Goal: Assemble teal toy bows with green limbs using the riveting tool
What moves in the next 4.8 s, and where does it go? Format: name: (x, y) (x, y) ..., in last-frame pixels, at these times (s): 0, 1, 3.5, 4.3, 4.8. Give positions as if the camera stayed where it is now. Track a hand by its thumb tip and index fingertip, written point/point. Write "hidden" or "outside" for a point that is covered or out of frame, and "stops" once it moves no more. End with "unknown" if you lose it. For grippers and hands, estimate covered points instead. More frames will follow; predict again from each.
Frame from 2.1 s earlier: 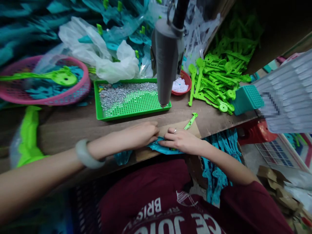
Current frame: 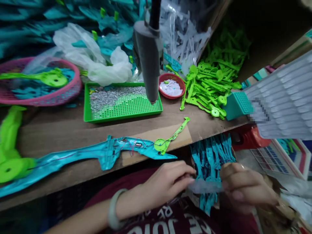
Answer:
clear plastic blade insert: (206, 187) (176, 137) (177, 134) stops
green bow limb, ribbed half: (172, 138) (172, 136) (172, 134) (176, 127) (177, 126)
left hand: (191, 180)/(197, 165) (167, 157)/(165, 141) (146, 164)/(156, 148) (168, 149)/(172, 136) (168, 147)/(172, 136)

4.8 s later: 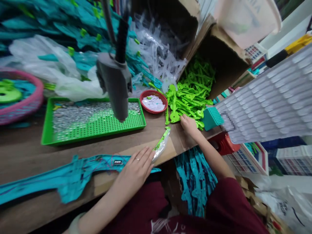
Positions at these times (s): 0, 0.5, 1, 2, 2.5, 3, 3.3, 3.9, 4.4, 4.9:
gray electric riveting tool: (116, 84) (116, 84) (116, 84) (116, 84) (116, 84) (116, 84) (116, 84) (126, 88) (147, 84) (189, 118)
clear plastic blade insert: (162, 147) (162, 147) (162, 147) (162, 147) (165, 149) (164, 149) (150, 156) stops
green bow limb, ribbed half: (160, 142) (162, 139) (163, 136) (162, 143) (161, 147) (160, 146) hidden hidden hidden hidden
green bow limb, smooth cover half: hidden (157, 139) (156, 148) (155, 150) (160, 148) (161, 145) (149, 156) stops
left hand: (152, 165)/(155, 152) (145, 158)/(147, 162) (144, 173)/(136, 153) (144, 173)/(144, 166) (156, 158)/(155, 153) (161, 149)/(162, 150) (161, 164)/(161, 152) (142, 178)/(151, 164) (130, 182)/(143, 166) (128, 182)/(142, 165)
right hand: (182, 120)/(181, 120) (151, 162)/(142, 147) (146, 166)/(147, 156) (168, 127)/(169, 128) (170, 131)/(168, 132) (171, 126)/(169, 129) (146, 103)/(148, 92) (90, 87)/(97, 83) (114, 82)/(120, 82) (170, 115)/(174, 115)

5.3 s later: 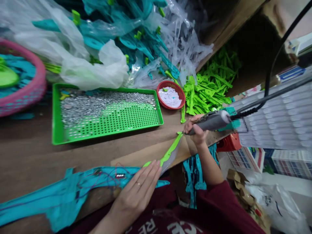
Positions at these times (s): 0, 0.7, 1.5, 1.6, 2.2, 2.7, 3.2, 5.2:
gray electric riveting tool: (210, 122) (152, 80) (221, 128) (218, 143) (207, 150) (172, 79) (158, 75) (202, 202)
left hand: (149, 185)/(161, 170) (149, 183)/(158, 168) (150, 179)/(158, 166) stops
right hand: (193, 125)/(193, 121) (110, 78)/(122, 75) (180, 122)/(182, 113) (196, 143)/(197, 134) (181, 155)/(181, 147) (138, 88)/(149, 81) (122, 77)/(132, 76) outside/(162, 208)

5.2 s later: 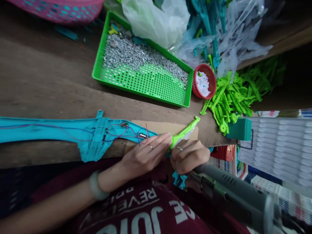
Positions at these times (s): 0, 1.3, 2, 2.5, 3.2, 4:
gray electric riveting tool: (229, 192) (236, 143) (229, 134) (255, 135) (257, 134) (256, 29)
left hand: (163, 152)/(174, 144) (161, 150)/(173, 145) (164, 150)/(177, 144) (170, 160)/(176, 151) (159, 177)/(165, 157) (97, 155)/(89, 139)
right hand: (171, 207)/(174, 181) (206, 134)/(212, 127) (209, 129)/(211, 125) (234, 137)/(235, 126) (251, 171)/(236, 143) (117, 131)/(122, 129)

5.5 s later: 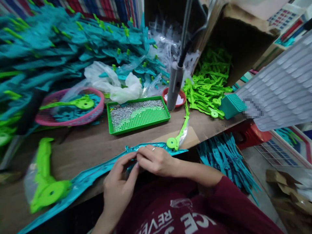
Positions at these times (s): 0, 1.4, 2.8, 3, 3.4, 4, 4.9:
teal toy bow body with wires: (112, 164) (111, 163) (113, 163) (110, 165) (107, 168) (111, 164) (98, 173)
left hand: (136, 164)/(136, 156) (135, 161)/(134, 157) (136, 162)/(133, 163) stops
right hand: (138, 162)/(138, 160) (139, 154)/(139, 155) (139, 158)/(135, 157) (140, 158)/(137, 158) (140, 157)/(138, 159) (142, 160)/(136, 160) (138, 159)/(128, 160)

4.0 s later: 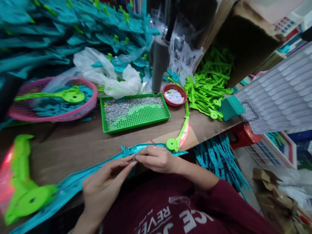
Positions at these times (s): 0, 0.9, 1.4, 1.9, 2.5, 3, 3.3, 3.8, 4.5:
teal toy bow body with wires: (105, 166) (87, 179) (105, 165) (95, 173) (89, 178) (90, 175) stops
left hand: (133, 163)/(130, 164) (129, 165)/(133, 164) (130, 163)/(131, 161) (132, 165)/(135, 164) (130, 158)/(131, 158) (129, 150)/(125, 144) (129, 157)/(124, 150) (137, 165)/(147, 153) (128, 164)/(133, 158)
right hand: (140, 162)/(133, 162) (137, 162)/(126, 164) (134, 161)/(128, 158) (138, 162)/(132, 160) (139, 153)/(136, 150) (131, 149)/(128, 149) (131, 146)/(133, 146) (129, 148)/(132, 151) (137, 143)/(137, 146)

